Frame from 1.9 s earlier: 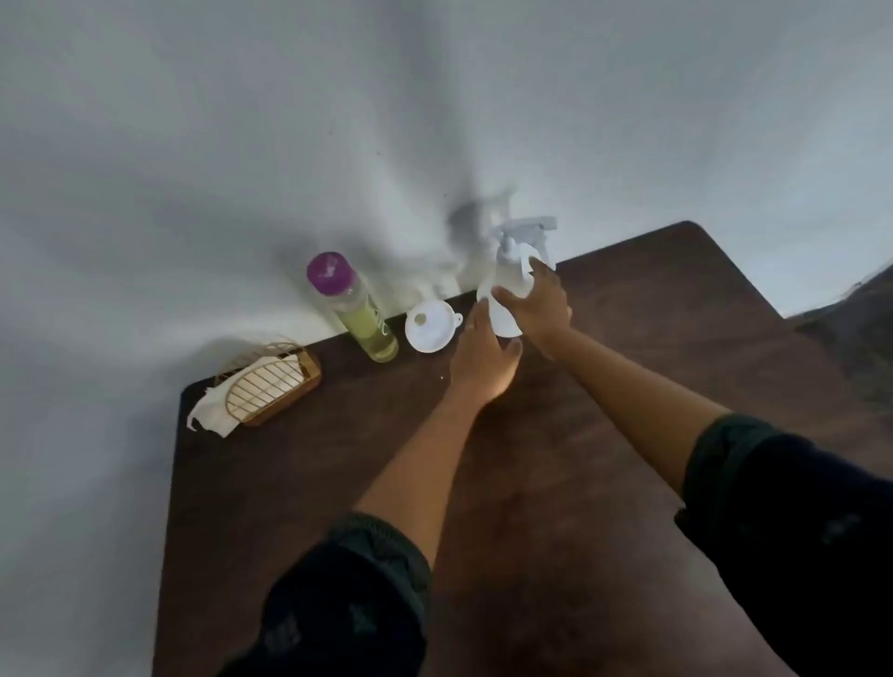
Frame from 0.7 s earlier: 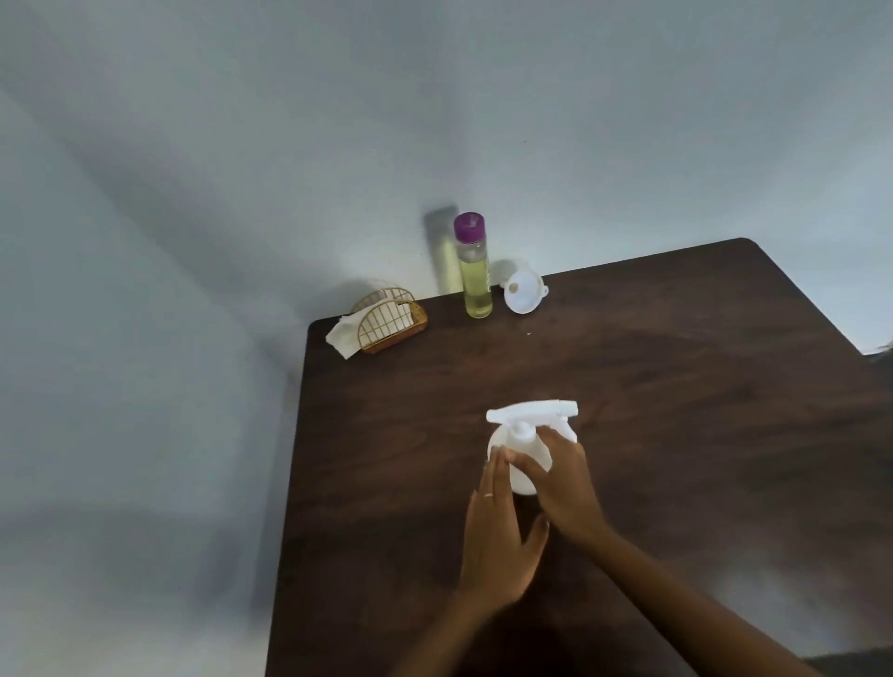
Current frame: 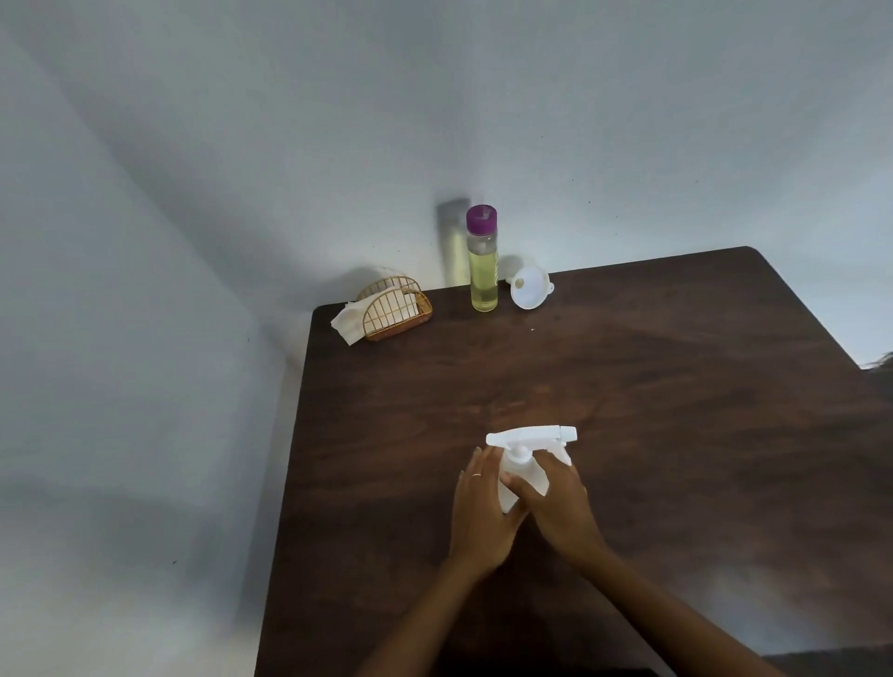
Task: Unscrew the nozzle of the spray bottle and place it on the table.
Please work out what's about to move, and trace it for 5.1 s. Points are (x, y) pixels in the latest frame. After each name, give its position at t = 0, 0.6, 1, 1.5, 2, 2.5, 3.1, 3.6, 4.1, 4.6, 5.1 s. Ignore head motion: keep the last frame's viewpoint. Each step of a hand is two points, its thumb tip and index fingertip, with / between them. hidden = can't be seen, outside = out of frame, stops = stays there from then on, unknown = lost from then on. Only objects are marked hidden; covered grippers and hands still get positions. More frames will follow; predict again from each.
white trigger nozzle with tube: (532, 438) (533, 433) (523, 430) (522, 431) (521, 427) (518, 427) (518, 424) (546, 360) (596, 311) (678, 264) (633, 410)
right hand: (500, 469)/(505, 453) (512, 444)/(520, 456) (505, 460)/(499, 449) (506, 453)/(527, 433) (483, 461)/(520, 428) (480, 466)/(521, 426) (503, 453)/(528, 423) (524, 399)/(547, 368) (569, 364)/(595, 327) (673, 312)/(686, 275) (647, 432)/(636, 419)

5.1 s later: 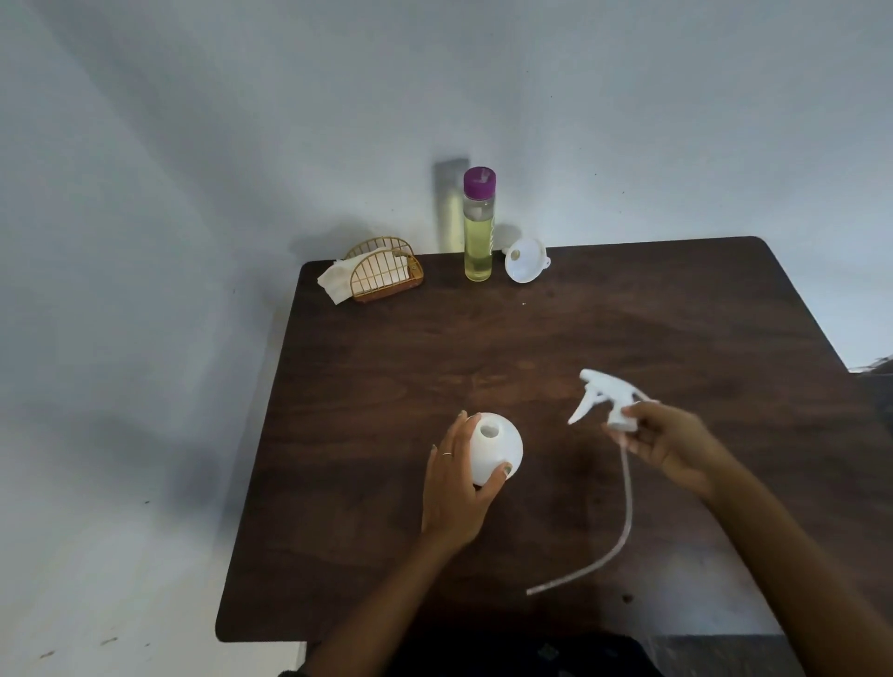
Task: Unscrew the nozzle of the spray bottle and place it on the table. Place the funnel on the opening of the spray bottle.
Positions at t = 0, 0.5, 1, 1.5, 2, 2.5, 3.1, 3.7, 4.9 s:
white trigger nozzle with tube: (611, 394) (546, 414) stops
white funnel: (526, 260) (526, 260) (526, 260) (526, 260) (526, 260) (524, 257) (515, 263) (517, 346) (492, 416)
left hand: (506, 460)/(477, 412) (507, 463)/(476, 413) (506, 463)/(466, 412) (439, 428)/(432, 407) (513, 311)/(496, 294) (532, 274)/(499, 257) (518, 280)/(484, 254) (473, 385)/(475, 352) (489, 441)/(475, 416)
right hand: (621, 417)/(613, 402) (547, 428)/(555, 421) (561, 425)/(572, 417) (609, 397)/(604, 392) (564, 295)/(568, 281) (531, 273)/(536, 243) (542, 259)/(538, 242) (546, 321)/(538, 305) (513, 388)/(510, 366)

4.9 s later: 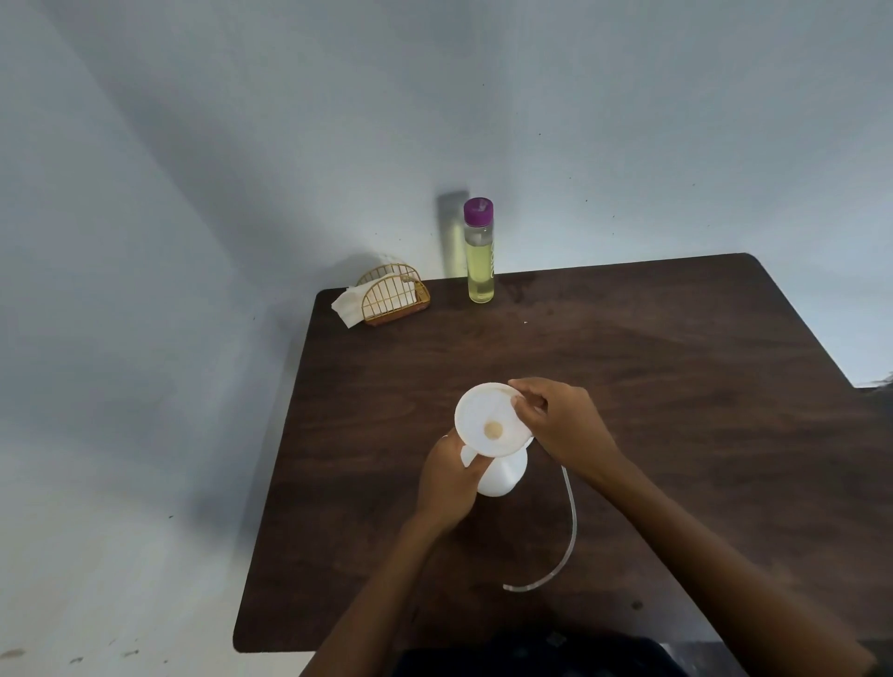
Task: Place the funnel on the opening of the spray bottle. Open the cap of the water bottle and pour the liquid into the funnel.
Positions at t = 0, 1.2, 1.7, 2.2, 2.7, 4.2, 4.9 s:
clear water bottle: (480, 264) (480, 264) (479, 253) (487, 274) (482, 221) (462, 219) (469, 231)
purple bottle cap: (479, 212) (479, 212) (479, 211) (488, 209) (489, 114) (446, 74) (438, 69)
left hand: (493, 446)/(479, 423) (466, 359)/(452, 326) (500, 282)/(476, 265) (503, 286)/(484, 272) (521, 214)/(484, 206) (500, 209)/(467, 196) (506, 225)/(474, 210)
right hand: (512, 393)/(509, 373) (521, 312)/(524, 304) (464, 251)/(487, 234) (467, 251)/(495, 241) (449, 137)/(487, 99) (387, 84)/(426, 58) (418, 151)/(392, 93)

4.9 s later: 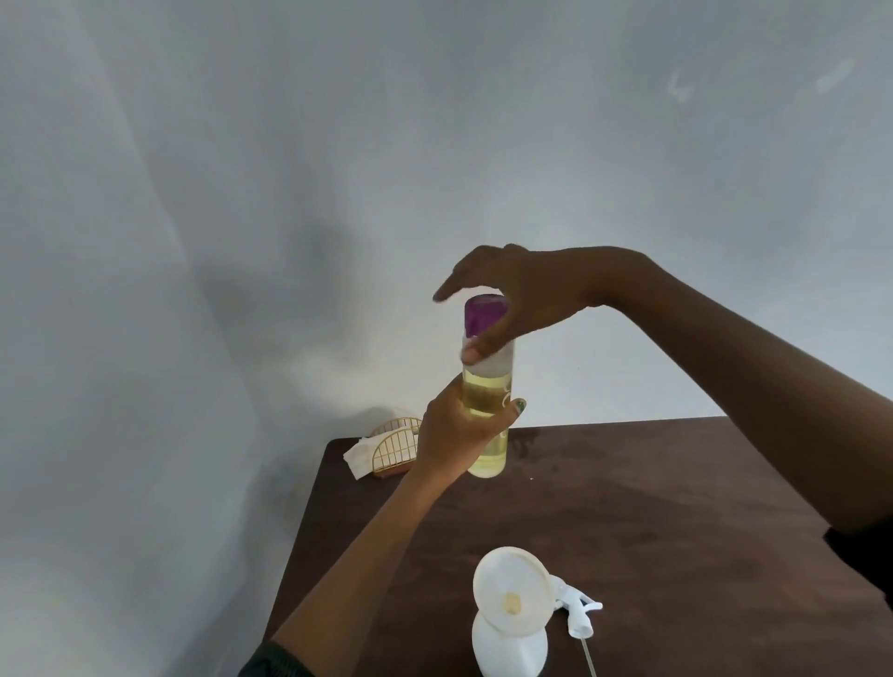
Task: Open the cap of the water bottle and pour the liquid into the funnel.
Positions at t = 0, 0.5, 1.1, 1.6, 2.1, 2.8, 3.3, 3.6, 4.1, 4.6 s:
clear water bottle: (487, 399) (484, 402) (488, 409) (490, 418) (486, 416) (494, 428) (495, 431) (505, 424) (530, 444) (594, 535)
purple bottle cap: (484, 313) (486, 325) (490, 327) (498, 335) (582, 336) (630, 663) (628, 676) stops
left hand: (520, 398)/(491, 382) (518, 399)/(488, 383) (523, 410)/(489, 393) (522, 422)/(493, 402) (519, 432)/(494, 421) (524, 445)/(501, 437) (528, 444)/(505, 439) (539, 442)/(515, 429) (563, 486)/(534, 437) (480, 550)/(486, 557)
right hand: (460, 352)/(439, 309) (440, 327)/(458, 305) (485, 363)/(453, 335) (503, 363)/(470, 336) (579, 344)/(584, 314) outside/(634, 649) (620, 629)/(623, 588) (541, 440)/(555, 397) (491, 422)/(499, 400) (551, 541)/(550, 505)

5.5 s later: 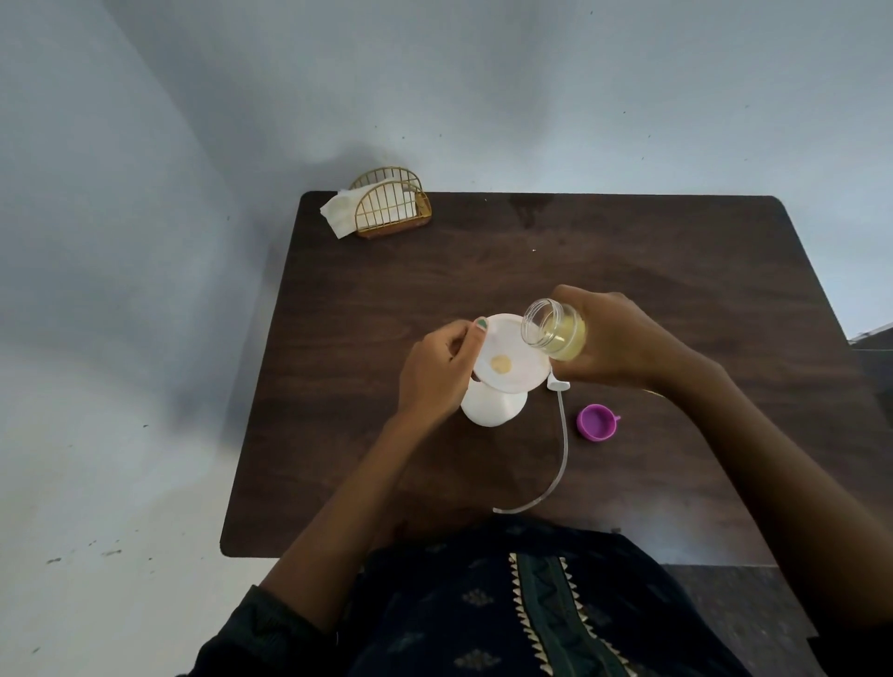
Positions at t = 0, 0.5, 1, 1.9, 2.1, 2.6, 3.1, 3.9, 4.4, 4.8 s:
clear water bottle: (603, 349) (610, 343) (624, 344) (628, 347) (628, 348) (629, 351) (630, 348) stops

